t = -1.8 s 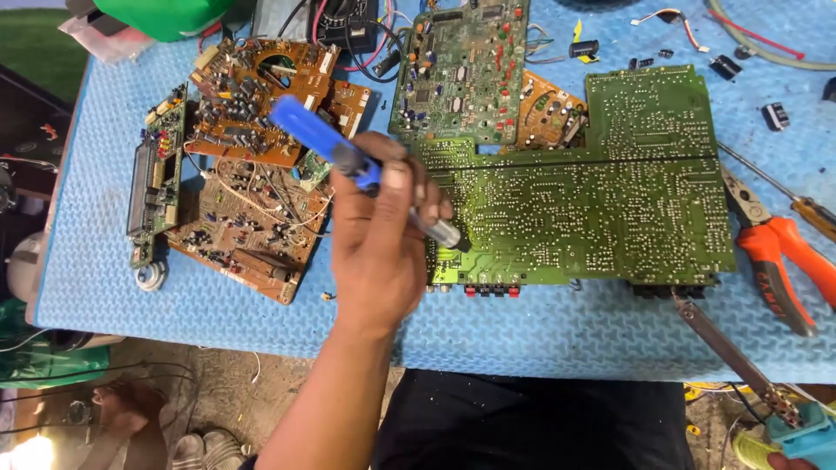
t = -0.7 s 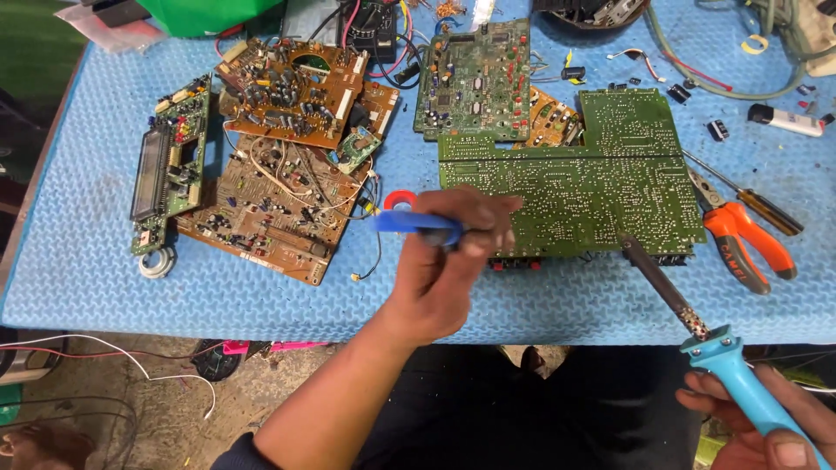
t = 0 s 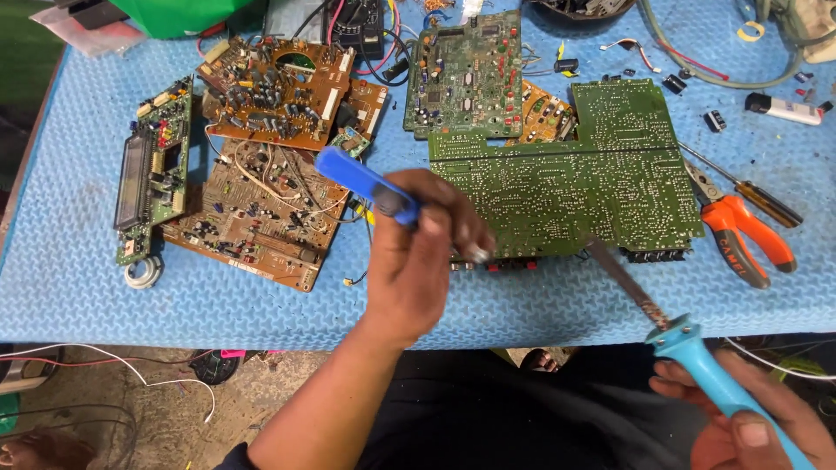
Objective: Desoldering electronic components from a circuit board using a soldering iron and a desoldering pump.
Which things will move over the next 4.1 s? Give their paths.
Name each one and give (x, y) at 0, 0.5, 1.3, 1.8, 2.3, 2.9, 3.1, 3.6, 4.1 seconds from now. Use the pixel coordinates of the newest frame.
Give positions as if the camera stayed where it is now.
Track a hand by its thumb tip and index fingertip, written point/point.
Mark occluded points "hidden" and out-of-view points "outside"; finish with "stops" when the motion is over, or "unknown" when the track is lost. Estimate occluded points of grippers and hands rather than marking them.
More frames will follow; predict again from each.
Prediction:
blue and silver desoldering pump: (402, 209) (423, 186) (418, 192) stops
soldering iron with light blue handle: (677, 338) (593, 336) (600, 342) (595, 334) (596, 323) (595, 316) (590, 317) (582, 325) (579, 334)
left hand: (439, 212)/(448, 207) (453, 186)/(461, 172) (448, 194)/(449, 184) (449, 194)/(448, 186) (448, 193)/(446, 188) (446, 192)/(446, 183) stops
right hand: (741, 416)/(720, 350) (649, 387)/(633, 344) (650, 405)/(630, 350) (638, 394)/(624, 343) (640, 373)/(632, 326) (640, 355)/(630, 312) (632, 356)/(621, 315) (622, 375)/(613, 331) (611, 386)/(606, 344)

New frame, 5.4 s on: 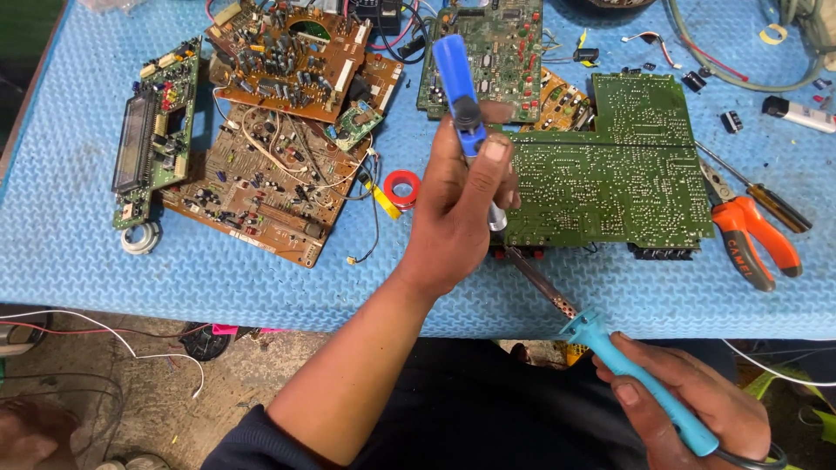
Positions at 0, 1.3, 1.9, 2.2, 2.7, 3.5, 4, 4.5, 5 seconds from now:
blue and silver desoldering pump: (474, 144) (484, 141) (411, 137) (403, 174) (444, 240) (449, 235) (450, 235) (359, 172) (418, 159)
soldering iron with light blue handle: (585, 326) (611, 326) (603, 328) (601, 325) (610, 317) (614, 304) (617, 300) (613, 302) (610, 302)
left hand: (496, 145)/(510, 117) (507, 167)/(526, 116) (396, 105)/(425, 156) (415, 156)/(443, 165) (452, 256)/(451, 204) (444, 253)/(447, 210) (446, 251)/(447, 207) (402, 184)/(403, 134) (430, 143)/(426, 112)
right hand: (616, 375)/(618, 333) (657, 380)/(650, 338) (657, 376)/(645, 338) (654, 371)/(639, 334) (663, 360)/(651, 317) (665, 343)/(644, 303) (670, 336)/(647, 294) (665, 338)/(642, 297) (663, 341)/(642, 298)

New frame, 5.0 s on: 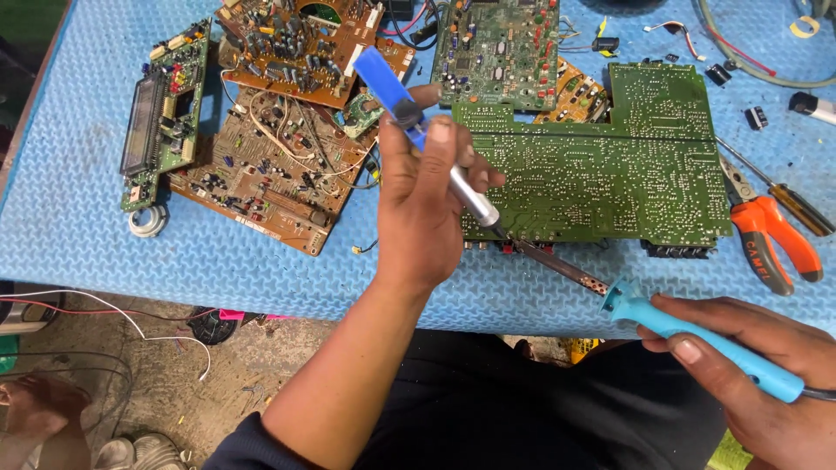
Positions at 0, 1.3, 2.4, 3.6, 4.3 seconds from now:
blue and silver desoldering pump: (428, 146) (582, 182) (356, 205) (410, 242) (409, 241)
soldering iron with light blue handle: (622, 300) (617, 305) (684, 338) (664, 324) (674, 318)
left hand: (442, 129)/(439, 98) (604, 212)/(615, 147) (307, 165)/(364, 237) (452, 246)/(454, 215) (448, 248)/(455, 223)
right hand: (676, 342)/(657, 297) (664, 344)/(652, 302) (755, 389)/(731, 345) (735, 362)/(715, 327) (729, 361)/(719, 322)

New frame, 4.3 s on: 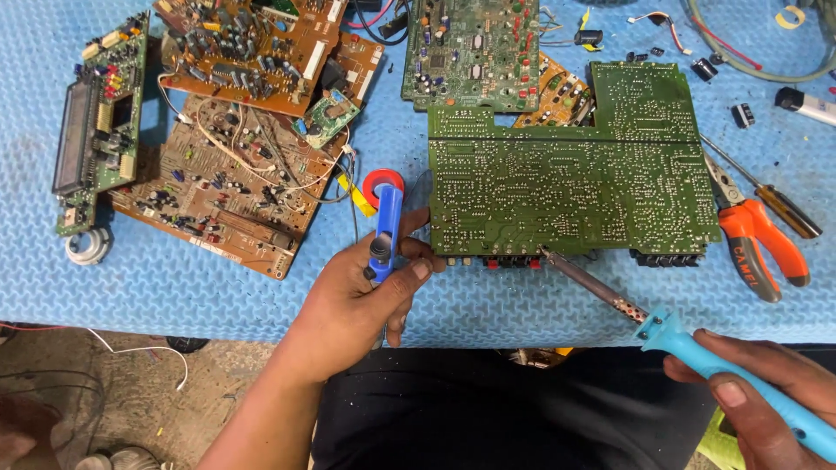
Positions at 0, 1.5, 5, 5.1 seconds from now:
blue and silver desoldering pump: (381, 258) (376, 257) (368, 143) (368, 143)
soldering iron with light blue handle: (660, 329) (661, 330) (751, 349) (749, 350)
left hand: (423, 266)/(431, 236) (416, 263)/(420, 273) (537, 139)/(493, 120) (541, 137)/(497, 126)
right hand: (716, 375)/(705, 332) (710, 402)/(692, 338) (814, 374)/(771, 348) unknown

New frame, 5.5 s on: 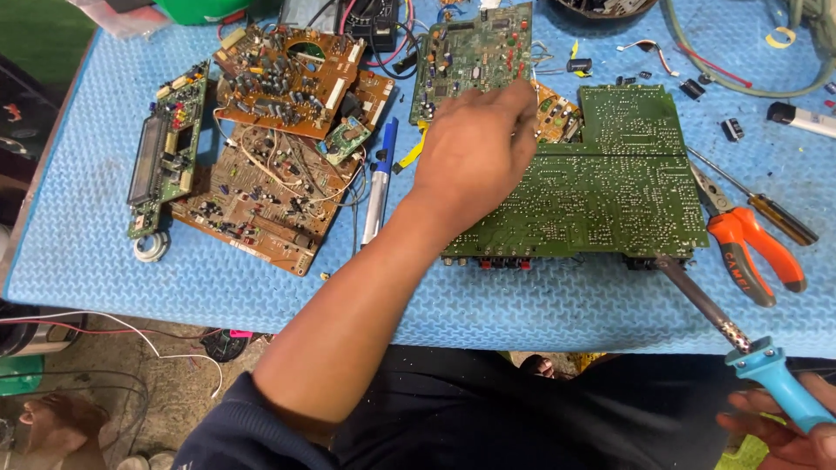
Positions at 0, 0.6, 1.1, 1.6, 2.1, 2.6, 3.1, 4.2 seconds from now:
soldering iron with light blue handle: (758, 362) (710, 347) (745, 350) (658, 351) (638, 339) (643, 336) stops
left hand: (526, 127)/(521, 120) (498, 136)/(498, 127) (504, 221)/(513, 219) (509, 225)/(505, 232) stops
right hand: (817, 422)/(800, 369) (774, 401)/(765, 359) (808, 418)/(805, 365) (725, 401)/(711, 359) (697, 385)/(688, 347) (703, 384)/(692, 344) (707, 388)/(696, 343) (708, 388)/(698, 344)

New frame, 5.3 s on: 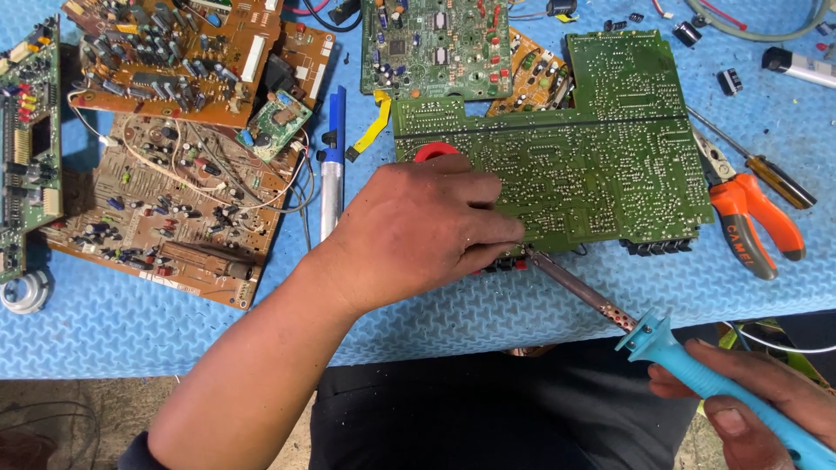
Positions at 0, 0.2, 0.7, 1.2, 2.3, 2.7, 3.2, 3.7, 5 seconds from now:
soldering iron with light blue handle: (647, 337) (658, 339) (638, 334) (633, 334) (635, 335) (632, 335) (646, 332) (635, 333) (628, 337)
left hand: (513, 236)/(500, 243) (513, 226)/(512, 230) (475, 227)/(480, 231) (471, 237)/(479, 231) (472, 238)/(476, 234) (471, 238)/(475, 234) (472, 239)/(477, 234) (472, 240)/(475, 236) (500, 239)/(494, 231)
right hand: (721, 398)/(696, 343) (733, 400)/(709, 342) (705, 395)/(681, 341) (699, 389)/(678, 336) (700, 387)/(678, 336) (698, 392)/(673, 338) (719, 399)/(688, 336) (707, 394)/(678, 338) (693, 403)/(670, 340)

